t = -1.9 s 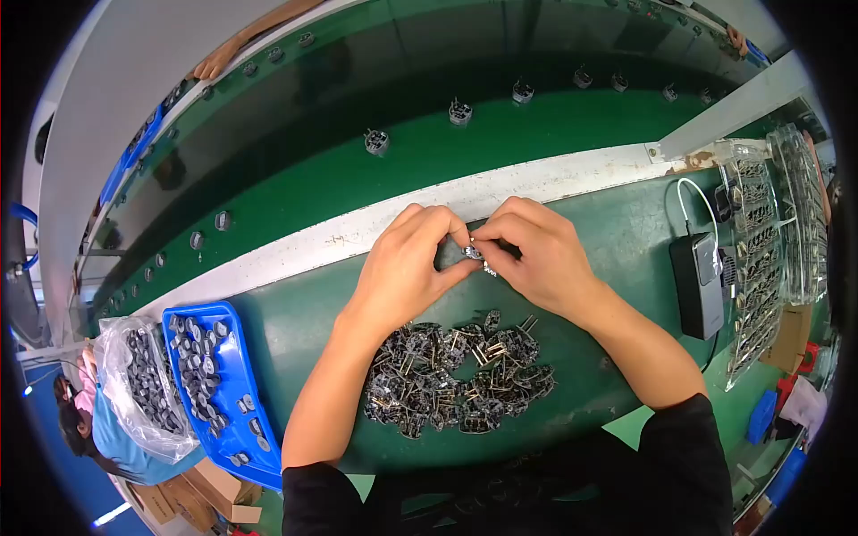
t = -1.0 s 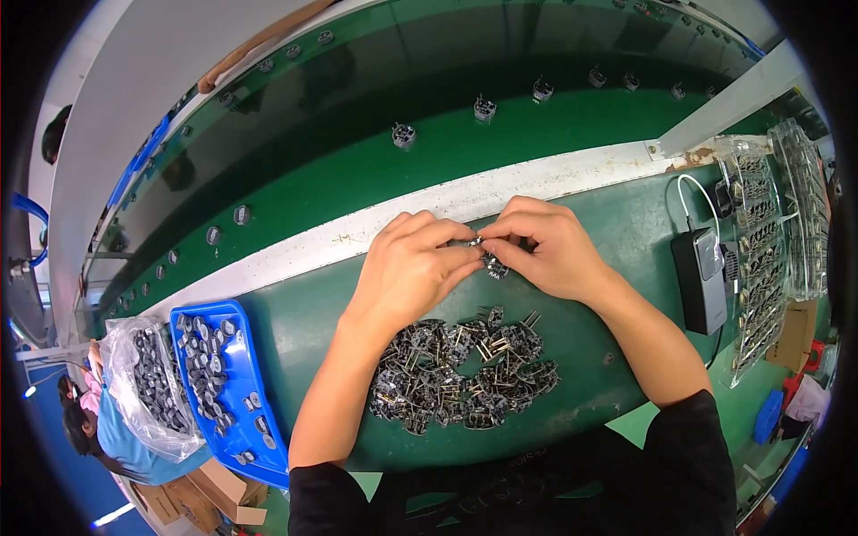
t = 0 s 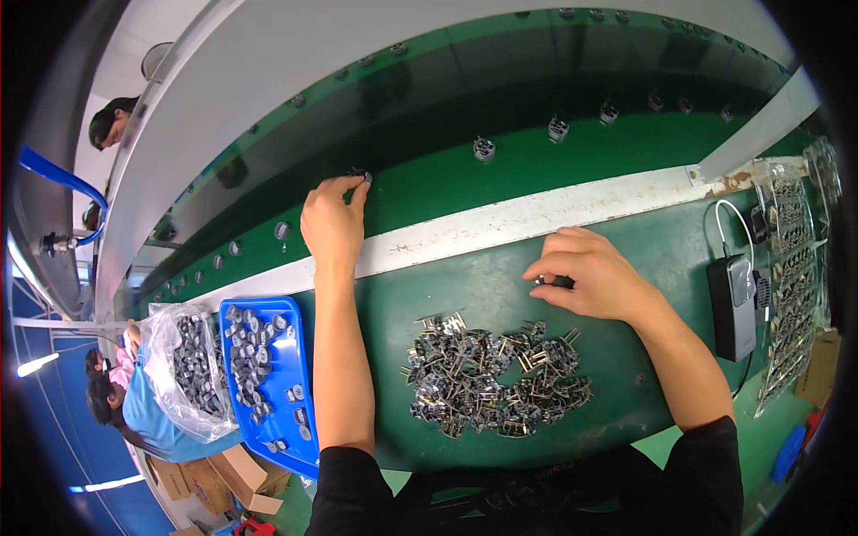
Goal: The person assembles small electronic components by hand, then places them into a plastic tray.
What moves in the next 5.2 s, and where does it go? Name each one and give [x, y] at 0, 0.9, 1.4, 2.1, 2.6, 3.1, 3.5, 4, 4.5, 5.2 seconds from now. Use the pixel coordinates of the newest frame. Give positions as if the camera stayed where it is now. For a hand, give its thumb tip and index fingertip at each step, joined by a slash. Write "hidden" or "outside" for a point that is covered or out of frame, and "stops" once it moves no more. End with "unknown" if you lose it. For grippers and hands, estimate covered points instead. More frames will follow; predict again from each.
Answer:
grey round component with metal pins: [365, 177] [415, 167] stops
grey round plastic housing: [364, 230] [520, 264] [524, 271] [530, 270] [361, 194] [382, 188] stops
grey round plastic housing: [282, 230] [282, 230] [282, 230] [282, 230] [310, 221] [327, 216] [509, 254] [514, 265] [521, 265] [521, 274]
small circuit board with metal pins: [539, 280] [524, 266] [526, 277] hidden hidden hidden hidden hidden hidden hidden
small circuit board with metal pins: hidden hidden hidden hidden [534, 329] [548, 304] [531, 249] [549, 267] [539, 277] [523, 273]
left hand: [362, 187]/[357, 181] [502, 288]/[516, 251] [519, 292]/[525, 248] [507, 287]/[509, 262] [353, 207]/[353, 193] [328, 219]/[321, 197] [501, 276]/[512, 234] [502, 291]/[518, 247] [512, 285]/[523, 240] [517, 292]/[531, 235]
right hand: [538, 295]/[534, 279] [530, 269]/[531, 258] [536, 273]/[531, 263] [537, 268]/[533, 251] [536, 333]/[540, 323] [541, 323]/[539, 315] [537, 270]/[532, 260] [541, 291]/[546, 263] [540, 279]/[546, 266] [531, 273]/[534, 266]

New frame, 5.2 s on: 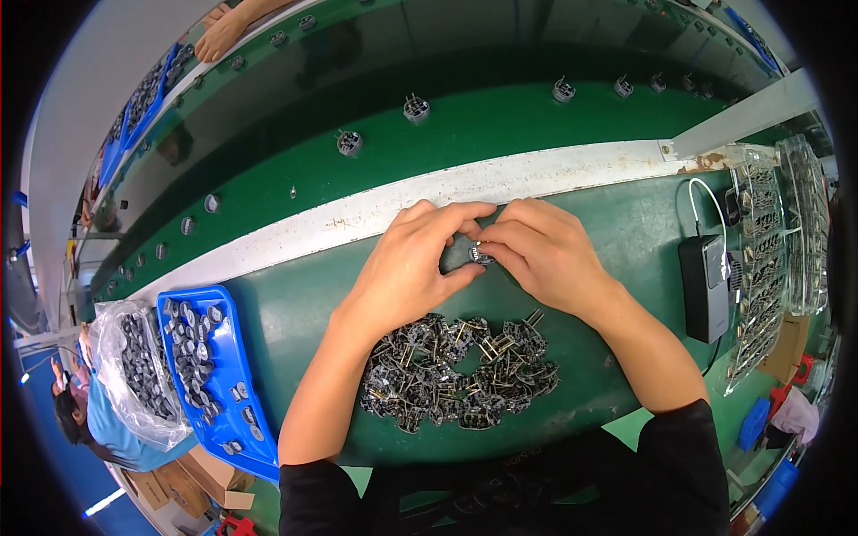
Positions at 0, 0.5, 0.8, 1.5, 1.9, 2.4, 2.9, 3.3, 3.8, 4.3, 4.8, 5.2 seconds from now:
grey round plastic housing: [479, 253] [485, 247] [408, 169] [312, 162] stops
grey round plastic housing: [212, 204] [212, 204] [212, 204] [228, 195] [249, 184] [471, 231] [470, 242] [478, 247] [476, 253] [488, 245] [281, 174] [311, 162]
grey round plastic housing: [188, 225] [188, 225] [188, 225] [188, 225] [188, 225] [188, 225] [188, 225] [188, 225] [188, 225] [188, 225] [188, 225] [242, 193]
small circuit board with metal pins: hidden hidden [474, 322] [498, 280] [485, 266] [466, 268] [500, 287] [485, 238] [481, 249] hidden hidden hidden
left hand: [472, 272]/[487, 208] [470, 269]/[477, 251] [415, 207]/[417, 192] [235, 204]/[227, 180] [261, 193]/[247, 182] [450, 246]/[447, 215] [456, 259]/[454, 224] [466, 265]/[468, 232] [472, 268]/[469, 234] [475, 269]/[480, 258] [308, 183]/[302, 176] [252, 196]/[244, 178]
right hand: [487, 250]/[492, 242] [498, 254]/[499, 232] [486, 327]/[480, 312] [516, 273]/[487, 266] [499, 277]/[485, 264] [502, 281]/[482, 264] [512, 283]/[509, 263] [496, 243]/[500, 233] [494, 246]/[491, 236] [502, 257]/[491, 223] [500, 285]/[483, 276] [505, 261]/[483, 257]

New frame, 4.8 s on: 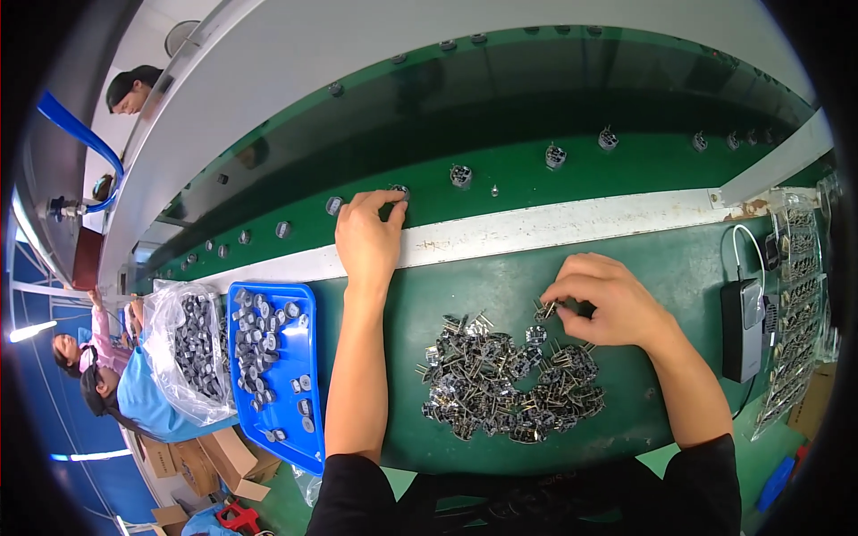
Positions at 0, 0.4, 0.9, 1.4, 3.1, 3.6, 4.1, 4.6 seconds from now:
grey round plastic housing: [399, 194] [486, 176] stops
grey round plastic housing: [334, 205] [344, 205] [523, 223] [556, 269] [564, 269] [379, 184] [471, 179] [471, 179]
grey round plastic housing: [283, 229] [283, 229] [283, 229] [283, 229] [283, 229] [307, 220] [332, 210] [557, 276]
small circuit board with metal pins: [546, 310] [552, 293] [568, 289] [568, 277] hidden hidden hidden hidden
small circuit board with metal pins: hidden hidden hidden hidden [573, 299] [565, 301] [566, 276] [553, 270]
left hand: [399, 205]/[394, 198] [343, 209]/[337, 191] [507, 242]/[510, 196] [547, 287]/[562, 238] [548, 290]/[558, 277] [385, 197]/[382, 187] [338, 208]/[333, 195] [536, 293]/[553, 245]
right hand: [563, 315]/[549, 305] [569, 294]/[551, 288] [568, 292]/[555, 280] [562, 279]/[563, 264] [579, 281]/[568, 264] [572, 297]/[555, 292] [573, 277]/[558, 273] [557, 274]/[557, 261]

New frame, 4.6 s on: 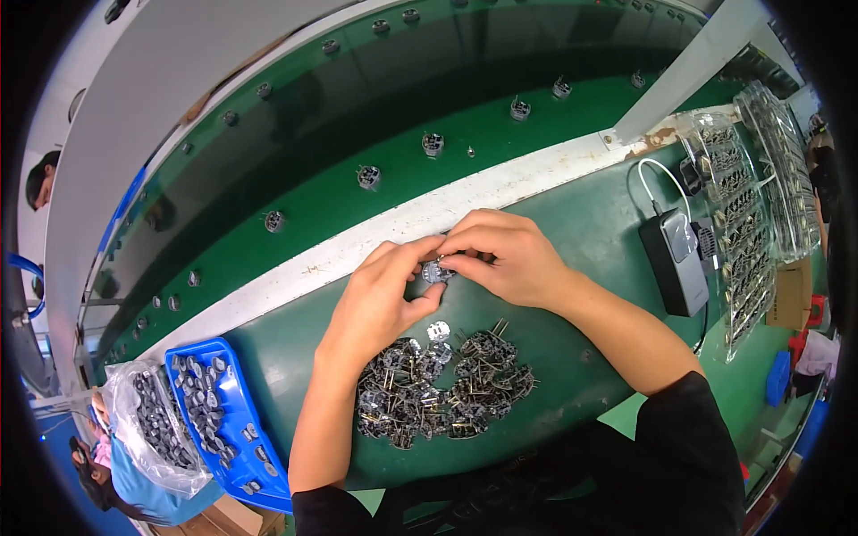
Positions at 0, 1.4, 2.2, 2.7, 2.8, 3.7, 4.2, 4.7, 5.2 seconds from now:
grey round plastic housing: [433, 272] [244, 245] [253, 241] [261, 237] stops
grey round plastic housing: [194, 277] [194, 277] [274, 234] [416, 276] [421, 277] [431, 283] [228, 211] [247, 212] [247, 212]
grey round plastic housing: [174, 301] [174, 301] [174, 301] [174, 301] [174, 301] [174, 301] [218, 276] [268, 250] [320, 226]
small circuit board with metal pins: [438, 331] [441, 334] [449, 257] [438, 270] [436, 271] hidden hidden hidden hidden
small circuit board with metal pins: hidden hidden hidden hidden hidden hidden hidden [450, 324] [449, 267]
left hand: [433, 289]/[434, 237] [262, 244]/[254, 240] [289, 243]/[271, 201] [424, 289]/[437, 243] [431, 291]/[444, 242] [444, 291]/[442, 272] [244, 210]/[240, 203] [218, 252]/[204, 241] [338, 233]/[329, 209]
right hand: [448, 265]/[443, 253] [454, 331]/[447, 325] [462, 254]/[459, 249] [451, 272]/[447, 261] [452, 273]/[446, 262] [468, 268]/[446, 250] [447, 340]/[437, 326] [456, 319]/[448, 314] [461, 259]/[459, 254]

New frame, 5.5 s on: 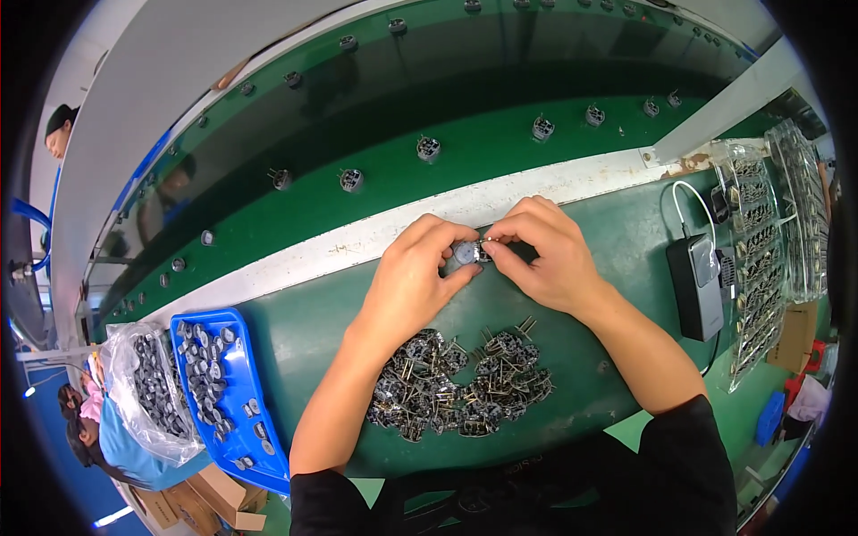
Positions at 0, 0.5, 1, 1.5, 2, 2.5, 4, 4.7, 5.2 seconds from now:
grey round plastic housing: [465, 252] [468, 259] [462, 269] [471, 273] [336, 187] [313, 170] stops
grey round plastic housing: [206, 237] [206, 237] [206, 237] [206, 237] [206, 237] [232, 223] [467, 269] stops
small circuit board with metal pins: [484, 249] [482, 260] [475, 268] [477, 268] hidden hidden hidden hidden hidden
small circuit board with metal pins: hidden hidden hidden hidden hidden [488, 327] [498, 247] [475, 272] hidden
left hand: [469, 272]/[469, 236] [474, 284]/[460, 250] [474, 284]/[458, 257] [468, 291]/[458, 270] [345, 207]/[345, 197] [248, 208]/[243, 205] [471, 295]/[464, 260] [475, 294]/[463, 260] [472, 286]/[467, 263]
right hand: [493, 246]/[499, 239] [492, 256]/[499, 252] [489, 264]/[496, 263] [489, 267]/[493, 264] [482, 335]/[512, 319] [479, 324]/[496, 320] [498, 262]/[478, 242] [480, 272]/[479, 264] [499, 264]/[476, 255]

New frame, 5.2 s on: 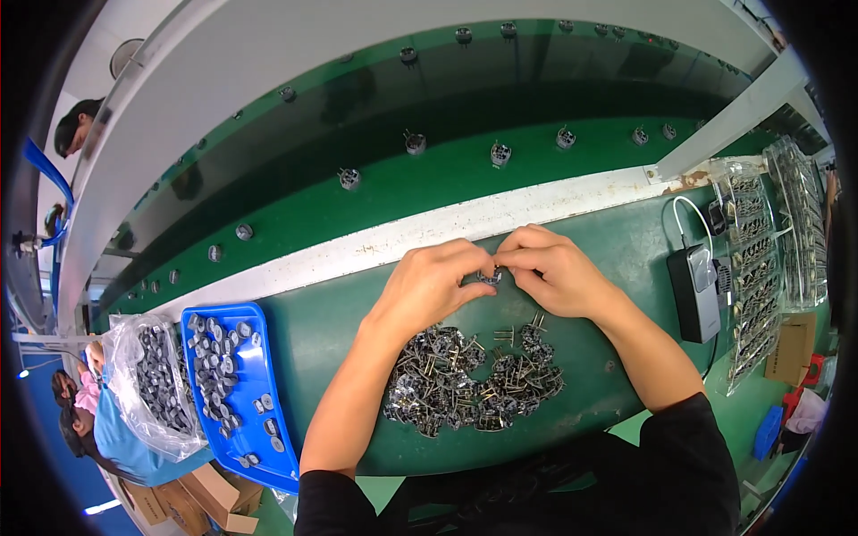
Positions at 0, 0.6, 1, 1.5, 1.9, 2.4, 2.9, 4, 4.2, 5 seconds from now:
grey round plastic housing: [491, 275] [296, 181] [337, 170] stops
grey round plastic housing: [244, 232] [244, 232] [306, 225] [413, 218] [473, 261] [472, 270] [475, 278] [472, 266] [340, 189] [316, 186]
grey round plastic housing: [214, 252] [214, 252] [214, 252] [214, 252] [214, 252] [214, 252] [214, 252] [214, 252] [214, 252] [281, 225]
small circuit board with metal pins: hidden [501, 345] [498, 326] [512, 288] [487, 280] [488, 285] [486, 281] hidden hidden hidden
left hand: [490, 292]/[486, 271] [313, 196]/[306, 191] [276, 205]/[265, 199] [416, 241]/[403, 211] [467, 294]/[469, 254] [461, 301]/[474, 251] [473, 301]/[467, 270] [458, 280]/[462, 268] [348, 202]/[344, 195] [283, 238]/[273, 214]
right hand: [515, 273]/[495, 263] [502, 364]/[505, 340] [506, 330]/[495, 321] [506, 285]/[502, 276] [493, 279]/[493, 271] [493, 285]/[492, 273] [492, 281]/[492, 271] [517, 329]/[512, 313] [515, 350]/[506, 339] [496, 324]/[501, 317]

